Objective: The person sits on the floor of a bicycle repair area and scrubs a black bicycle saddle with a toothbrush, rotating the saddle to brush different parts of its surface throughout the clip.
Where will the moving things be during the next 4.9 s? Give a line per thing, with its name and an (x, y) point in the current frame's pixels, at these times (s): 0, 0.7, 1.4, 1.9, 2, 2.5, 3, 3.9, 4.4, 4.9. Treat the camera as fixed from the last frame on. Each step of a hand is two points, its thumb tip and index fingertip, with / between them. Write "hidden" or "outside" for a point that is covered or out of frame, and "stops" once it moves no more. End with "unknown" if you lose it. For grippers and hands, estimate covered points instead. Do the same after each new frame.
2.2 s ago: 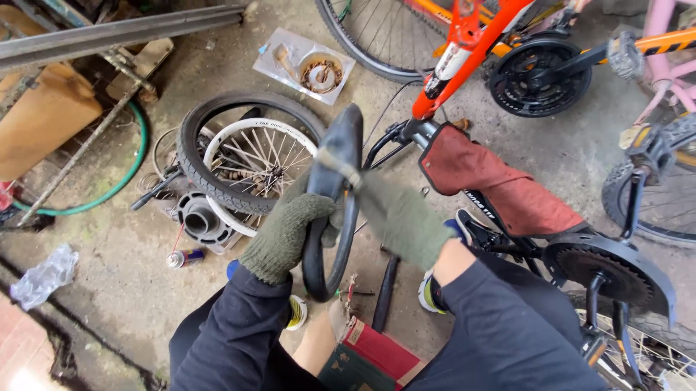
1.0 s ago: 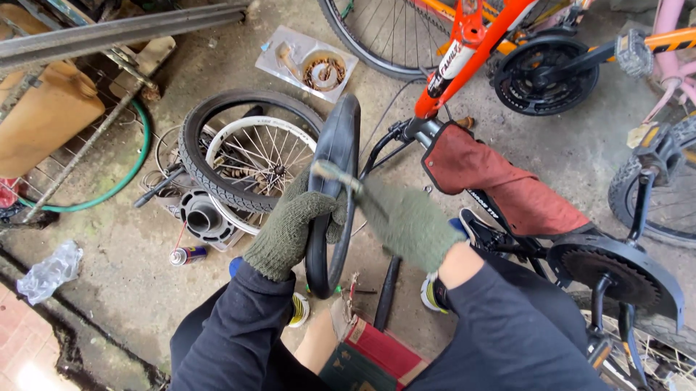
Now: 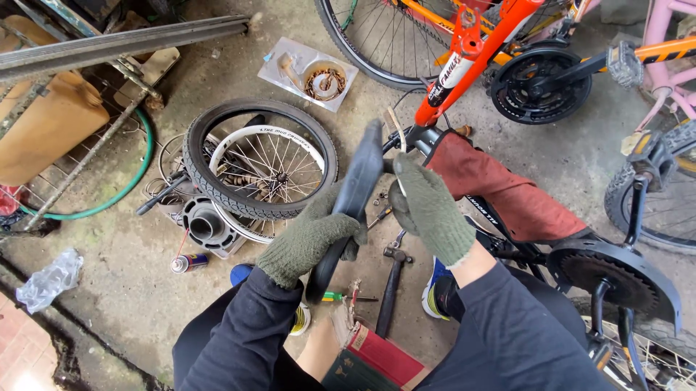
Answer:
black rubber inner tube: (352, 198) (344, 187) (333, 200) (331, 193) (322, 196) (326, 194) (326, 179) (303, 135) stops
worn white and green toothbrush: (401, 143) (374, 162) (350, 188) (354, 171) (345, 194) (343, 201) (367, 167) (344, 175) (349, 164) (343, 165)
left hand: (360, 227)/(365, 188) (315, 161)/(360, 177) (302, 161)/(343, 188) (290, 154)/(345, 169) (280, 154)/(352, 154) (278, 149)/(344, 165) (292, 145)/(330, 137) (280, 136)/(321, 126) (306, 139)/(331, 114) (291, 144)/(332, 113)
right hand: (400, 158)/(395, 180) (388, 193)/(393, 176) (369, 213)/(375, 210) (358, 220)/(376, 193) (361, 222)/(371, 215) (358, 226)/(366, 217) (376, 208)/(378, 191) (357, 208)/(359, 191) (349, 213)/(355, 208) (350, 225)/(346, 203)

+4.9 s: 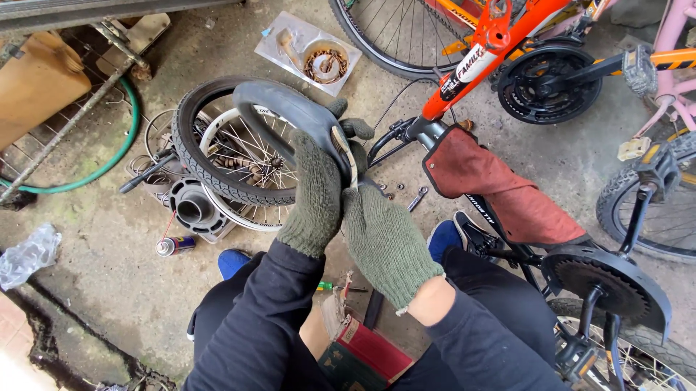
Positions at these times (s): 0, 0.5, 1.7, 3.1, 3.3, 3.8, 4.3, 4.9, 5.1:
black rubber inner tube: (312, 122) (307, 128) (307, 139) (315, 132) (308, 135) (321, 128) (318, 130) (320, 132) (307, 140)
worn white and green toothbrush: (349, 157) (341, 160) (332, 195) (343, 170) (338, 179) (342, 166) (348, 161) (345, 170) (335, 190)
left hand: (300, 133)/(341, 102) (270, 136)/(322, 97) (233, 129)/(307, 87) (265, 145)/(336, 102) (230, 130)/(313, 93) (272, 133)/(333, 101) (272, 135)/(345, 104) (270, 126)/(342, 106) (229, 135)/(310, 88)
right hand: (354, 220)/(350, 198) (342, 218)/(338, 197) (340, 217)/(337, 202) (346, 212)/(342, 204) (352, 242)/(343, 211) (334, 222)/(342, 205) (346, 214)/(349, 190) (341, 219)/(349, 216) (346, 220)/(350, 210)

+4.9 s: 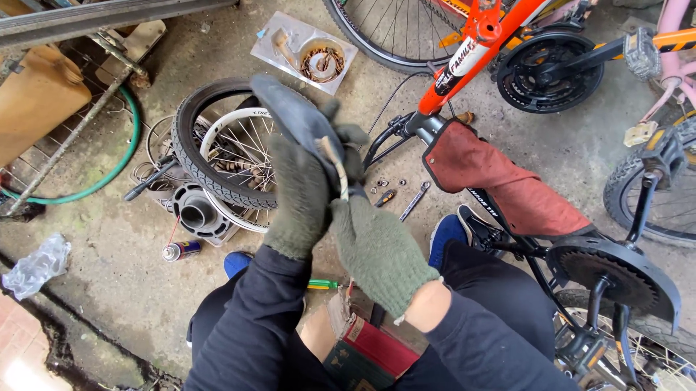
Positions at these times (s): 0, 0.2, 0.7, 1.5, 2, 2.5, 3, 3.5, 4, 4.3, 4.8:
black rubber inner tube: (310, 133) (297, 141) (297, 140) (324, 158) (306, 180) (306, 175) (307, 173) (300, 154) (287, 152) (287, 150) (285, 167)
worn white and green toothbrush: (339, 169) (330, 190) (328, 187) (362, 172) (333, 181) (317, 177) (312, 162) (311, 151) (304, 172) (297, 157) (305, 190)
left hand: (259, 129)/(332, 105) (215, 139)/(298, 88) (228, 135)/(297, 99) (261, 121)/(326, 105) (246, 122)/(304, 95) (238, 121)/(303, 88) (252, 121)/(313, 99) (260, 130)/(318, 110) (244, 123)/(294, 117) (264, 120)/(306, 111) (219, 123)/(268, 108)
right hand: (337, 219)/(345, 215) (341, 220)/(346, 210) (340, 218)/(344, 203) (343, 210)/(369, 213) (351, 215)/(352, 188) (347, 227)/(332, 188) (343, 219)/(329, 172) (335, 214)/(327, 171) (329, 237)/(319, 194) (318, 224)/(309, 179) (342, 252)/(334, 208)

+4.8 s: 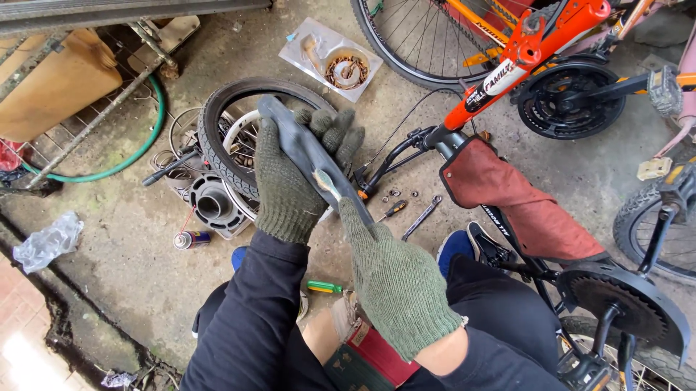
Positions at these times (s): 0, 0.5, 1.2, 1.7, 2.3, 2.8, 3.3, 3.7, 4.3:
black rubber inner tube: (313, 163) (315, 159) (313, 159) (319, 140) (313, 137) (315, 141) (305, 138) (310, 146) (322, 138)
worn white and green toothbrush: (329, 187) (325, 179) (322, 181) (331, 155) (335, 152) (322, 161) (328, 153) (320, 164) (337, 147)
left hand: (255, 114)/(303, 104) (266, 117)/(306, 113) (245, 111)/(289, 97) (282, 116)/(329, 114) (299, 129)/(340, 125) (282, 108)/(326, 111) (273, 126)/(323, 125) (274, 121)/(315, 121) (312, 127)/(358, 130)
right hand: (360, 252)/(357, 207) (351, 245)/(346, 199) (347, 250)/(342, 204) (346, 234)/(340, 187) (346, 232)/(338, 184) (346, 234)/(338, 185) (350, 235)/(342, 184) (350, 243)/(340, 191) (351, 240)/(343, 190)

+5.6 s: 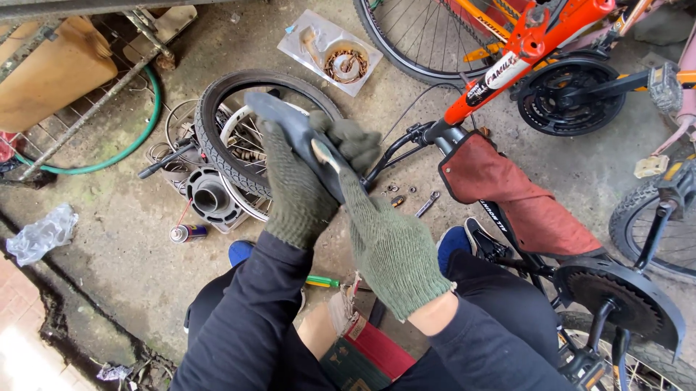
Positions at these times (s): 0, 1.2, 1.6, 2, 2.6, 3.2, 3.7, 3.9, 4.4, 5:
black rubber inner tube: (307, 139) (317, 134) (302, 153) (301, 142) (303, 145) (298, 142) (309, 133) (312, 129) (295, 139) (321, 142)
worn white and green toothbrush: (328, 157) (330, 139) (324, 180) (333, 173) (324, 165) (340, 178) (335, 143) (327, 142) (329, 177) (348, 174)
left hand: (257, 124)/(314, 124) (300, 126)/(363, 134) (236, 118)/(288, 106) (242, 122)/(297, 109) (260, 111)/(308, 110) (246, 115)/(290, 111) (296, 127)/(349, 128) (294, 125)/(340, 122) (248, 114)/(298, 113) (281, 121)/(342, 107)
right hand: (351, 223)/(347, 174) (327, 198)/(337, 177) (354, 241)/(344, 195) (363, 229)/(354, 187) (349, 224)/(343, 186) (369, 230)/(359, 191) (344, 202)/(351, 163) (344, 205)/(341, 160) (355, 225)/(358, 194) (359, 225)/(364, 190)

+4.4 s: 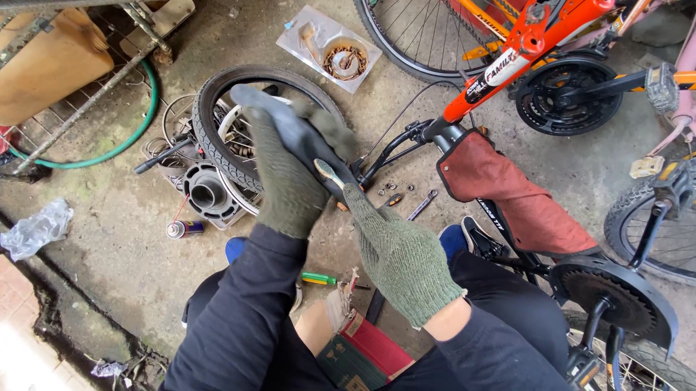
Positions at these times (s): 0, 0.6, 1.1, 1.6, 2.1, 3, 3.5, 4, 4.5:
black rubber inner tube: (298, 137) (324, 141) (347, 150) (335, 165) (335, 158) (327, 156) (355, 153) (357, 153) (353, 163)
worn white and green toothbrush: (332, 176) (351, 172) (386, 156) (376, 177) (371, 162) (347, 189) (371, 144) (376, 148) (376, 150)
left hand: (251, 112)/(302, 111) (284, 119)/(346, 106) (318, 115)/(355, 118) (310, 114)/(347, 119) (316, 115)/(329, 90) (300, 108)/(332, 113) (330, 114)/(350, 129) (332, 115)/(353, 137) (289, 130)/(351, 121)
right hand: (358, 224)/(360, 192) (362, 224)/(367, 189) (354, 196)/(381, 171) (361, 227)/(370, 218) (385, 203)/(378, 194) (361, 231)/(368, 201) (382, 187)/(385, 180) (380, 190)/(388, 180) (388, 181)/(391, 167)

